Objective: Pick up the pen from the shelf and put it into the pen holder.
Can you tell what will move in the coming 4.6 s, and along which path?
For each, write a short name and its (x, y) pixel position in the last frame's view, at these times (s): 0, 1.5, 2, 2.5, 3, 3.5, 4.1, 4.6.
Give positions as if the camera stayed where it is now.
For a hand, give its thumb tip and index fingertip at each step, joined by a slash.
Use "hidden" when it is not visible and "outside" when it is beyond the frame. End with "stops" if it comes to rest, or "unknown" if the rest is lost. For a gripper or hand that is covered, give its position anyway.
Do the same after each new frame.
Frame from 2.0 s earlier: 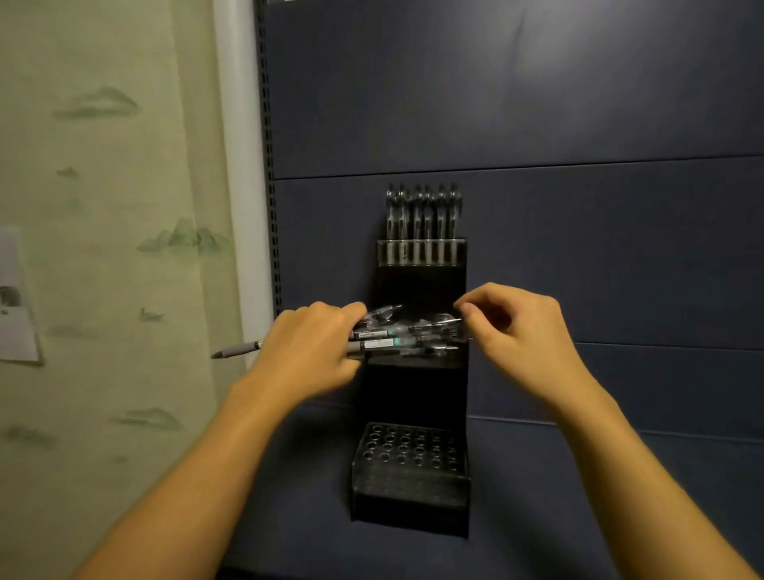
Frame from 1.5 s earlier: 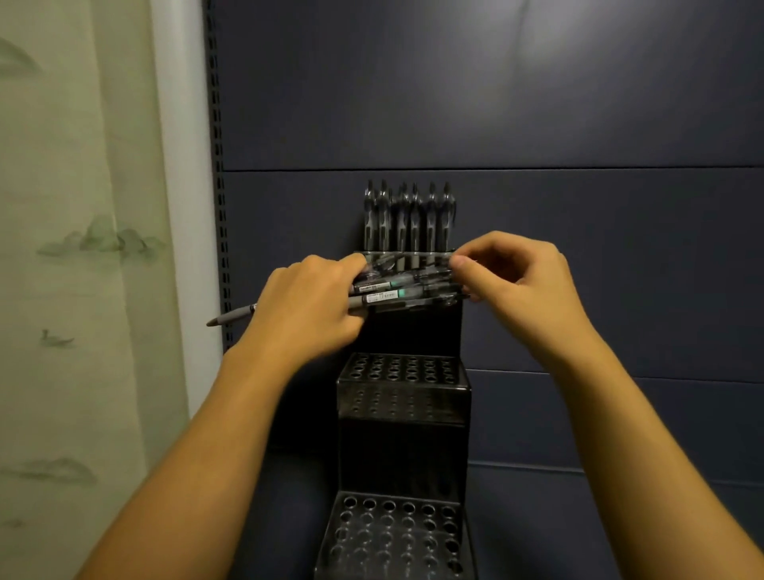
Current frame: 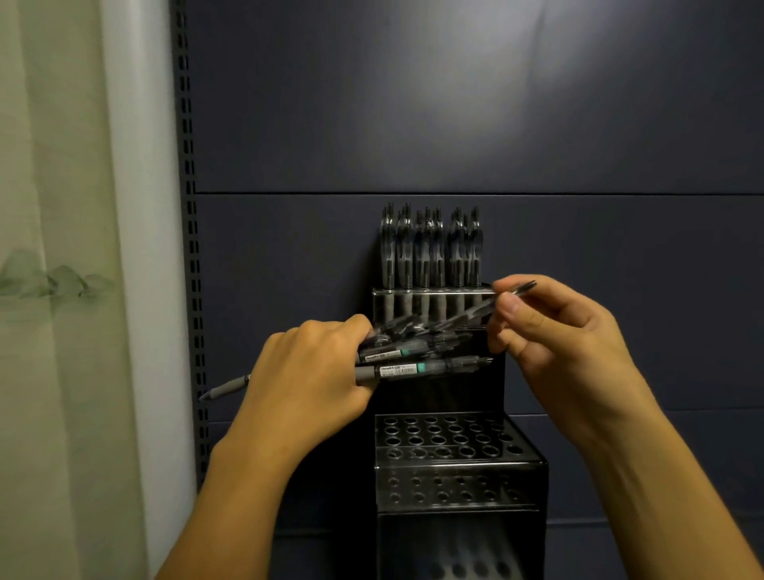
bunch of grey and clear pens: (372, 359) (365, 369) (366, 369) (366, 369) (354, 368) (359, 369) (342, 357) (345, 357)
grey and clear gel pen: (468, 317) (439, 220) (433, 234) (428, 263) hidden hidden hidden hidden
grey and clear gel pen: hidden hidden hidden hidden hidden (373, 362) (397, 333) (482, 304)
left hand: (368, 370)/(366, 355) (366, 379)/(364, 368) (369, 378)/(362, 371) (369, 380)/(365, 372) (362, 380)/(352, 377) (361, 380)/(363, 364) (341, 362)/(345, 343) (342, 361)/(346, 343)
right hand: (505, 306)/(493, 293) (451, 182)/(447, 170) (436, 200)/(435, 185) (426, 246)/(434, 235) (429, 326)/(430, 335) (411, 357)/(414, 358) (442, 326)/(438, 310) (512, 275)/(503, 248)

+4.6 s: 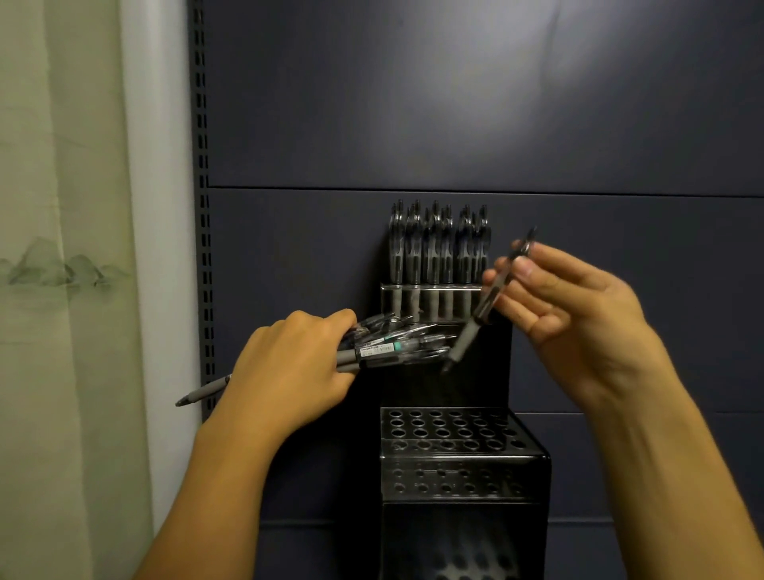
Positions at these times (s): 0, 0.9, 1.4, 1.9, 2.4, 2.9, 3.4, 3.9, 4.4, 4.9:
bunch of grey and clear pens: (352, 350) (363, 357) (366, 358) (362, 355) (359, 351) (359, 351) (348, 353) (349, 348) (363, 354) (360, 355)
grey and clear gel pen: (489, 300) (459, 247) (454, 250) (451, 264) hidden hidden hidden hidden hidden hidden
grey and clear gel pen: hidden hidden hidden hidden (378, 354) (384, 351) (455, 297) (539, 264) (502, 194) (476, 247)
grey and clear gel pen: hidden hidden hidden hidden hidden hidden (367, 364) (373, 357) (386, 366) (384, 365)
left hand: (349, 355)/(353, 336) (359, 362)/(362, 347) (366, 367)/(368, 351) (361, 367)/(360, 354) (362, 367)/(359, 357) (362, 368)/(359, 354) (344, 358)/(346, 345) (351, 357)/(351, 347) (368, 361)/(364, 355) (366, 362)/(359, 356)
right hand: (520, 272)/(512, 246) (458, 226)/(466, 217) (452, 226)/(460, 222) (454, 246)/(471, 241) (437, 341)/(436, 323) (429, 357)/(427, 335) (499, 300)/(491, 292) (582, 240)/(573, 239) (507, 151)/(509, 150) (465, 209)/(477, 203)

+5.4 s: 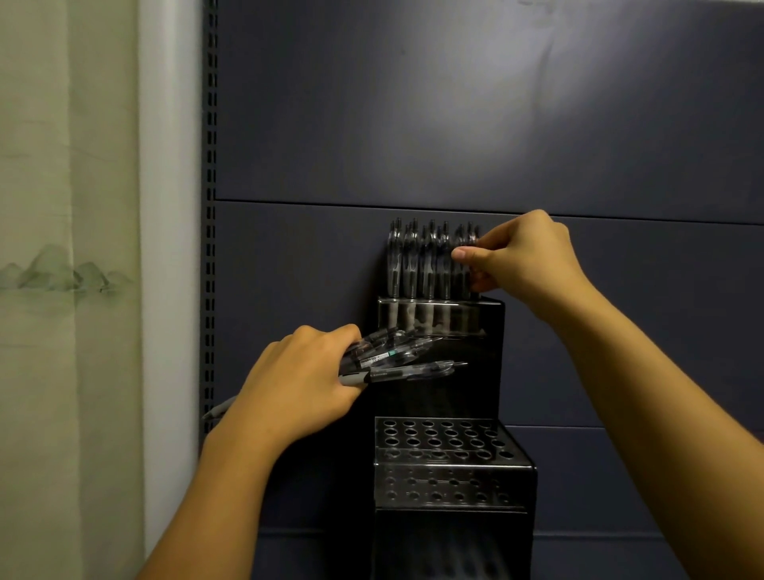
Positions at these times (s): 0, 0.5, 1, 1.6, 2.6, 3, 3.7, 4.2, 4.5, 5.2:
bunch of grey and clear pens: (355, 364) (355, 359) (351, 351) (356, 346) (357, 355) (357, 358) (360, 360) (362, 363) (357, 364) (358, 371)
grey and clear gel pen: (380, 375) (378, 371) (377, 361) (388, 353) (530, 220) (503, 237) (484, 268) (483, 280) hidden hidden
left hand: (362, 371)/(358, 364) (360, 371)/(354, 367) (354, 365)/(354, 360) (366, 361)/(356, 356) (380, 360)/(359, 355) (381, 366)/(360, 358) (384, 369)/(364, 362) (389, 371)/(369, 368) (385, 374)/(361, 371) (375, 377)/(356, 380)
right hand: (452, 247)/(468, 260) (466, 259)/(472, 266) (423, 356)/(423, 348) (429, 356)/(423, 332) (552, 196)/(540, 181) (511, 213)/(507, 197) (481, 246)/(490, 239) (481, 263)/(498, 257) (460, 303)/(473, 292) (390, 364)/(395, 379)

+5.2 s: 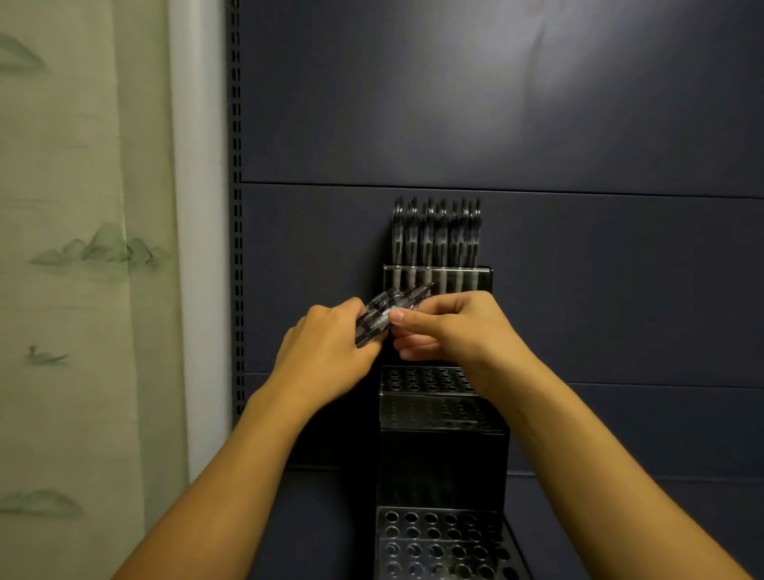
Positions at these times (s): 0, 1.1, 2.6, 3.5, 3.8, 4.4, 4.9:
bunch of grey and clear pens: (366, 324) (314, 333) (298, 344) (313, 345) (334, 346) (344, 353) (339, 354)
grey and clear gel pen: hidden (421, 284) (396, 324) (395, 346) stops
grey and clear gel pen: hidden hidden hidden hidden (355, 336) (391, 320) (425, 308)
left hand: (380, 329)/(364, 331) (332, 334)/(303, 357) (318, 343)/(287, 367) (335, 346)/(306, 371) (359, 349)/(337, 370) (372, 358)/(354, 373) (362, 357)/(341, 375)
right hand: (392, 315)/(396, 329) (440, 253)/(439, 257) (383, 295)/(401, 304) (381, 327)/(410, 335) (378, 332)/(386, 332) (405, 304)/(424, 312) (423, 274)/(436, 269)

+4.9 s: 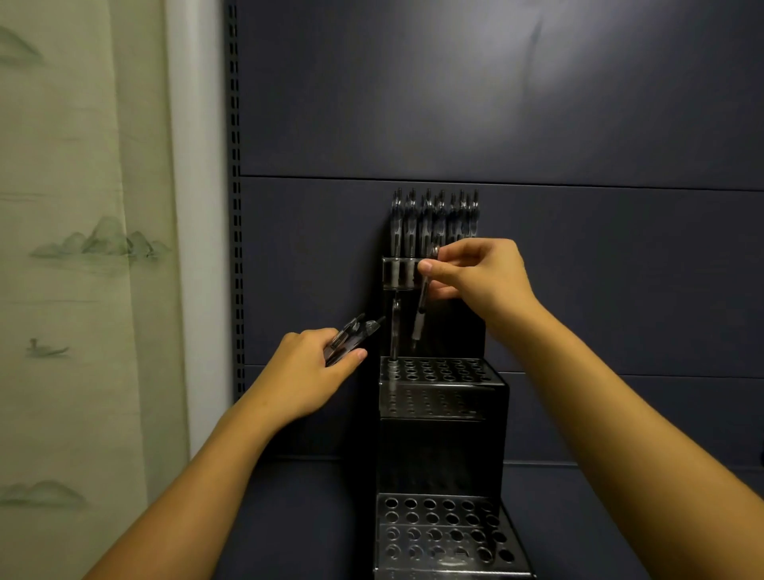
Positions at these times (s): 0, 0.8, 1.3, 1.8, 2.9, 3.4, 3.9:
bunch of grey and clear pens: (339, 344) (335, 347) (337, 349) (339, 339) (351, 331) (346, 326) (347, 326)
grey and clear gel pen: (424, 299) (410, 325) (411, 338) stops
grey and clear gel pen: hidden hidden hidden hidden (424, 296) (436, 304) (430, 316)
left hand: (361, 347)/(341, 365) (357, 351)/(335, 371) (359, 352)/(338, 371) (363, 342)/(342, 362) (376, 332)/(351, 353) (370, 326)/(343, 347) (372, 326)/(344, 348)
right hand: (421, 265)/(434, 260) (400, 306)/(416, 304) (400, 320)/(417, 329) (391, 324)/(407, 329) (459, 269)/(448, 272) (442, 266)/(440, 262) (431, 281)/(433, 278)

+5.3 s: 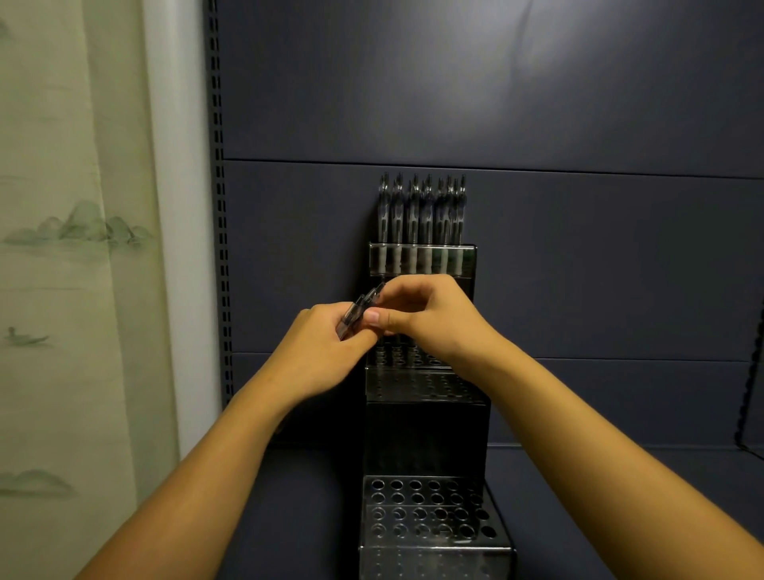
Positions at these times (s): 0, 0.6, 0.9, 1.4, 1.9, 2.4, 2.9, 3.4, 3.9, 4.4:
bunch of grey and clear pens: (346, 323) (333, 328) (330, 329) (330, 332) (333, 337) (340, 328) (289, 417) (271, 426) (280, 417) (281, 412)
grey and clear gel pen: (356, 313) (401, 270) (444, 279) (436, 303) (428, 323) stops
grey and clear gel pen: hidden (333, 328) (330, 329) (330, 332) (333, 337) (340, 328) (346, 326) (410, 260) (453, 292) (451, 297)
left hand: (375, 325)/(369, 342) (368, 321)/(343, 348) (365, 321)/(342, 348) (365, 326)/(342, 352) (368, 331)/(347, 358) (376, 322)/(353, 347) (379, 324)/(371, 340) (367, 335)/(345, 358) (365, 322)/(346, 347) (356, 314)/(338, 340)
right hand: (367, 314)/(370, 310) (426, 240)/(427, 238) (451, 245)/(455, 243) (439, 275)/(440, 272) (423, 304)/(431, 308) (383, 300)/(393, 294) (354, 324)/(353, 311) (430, 239)/(443, 237) (450, 253)/(468, 259) (446, 263)/(463, 272)

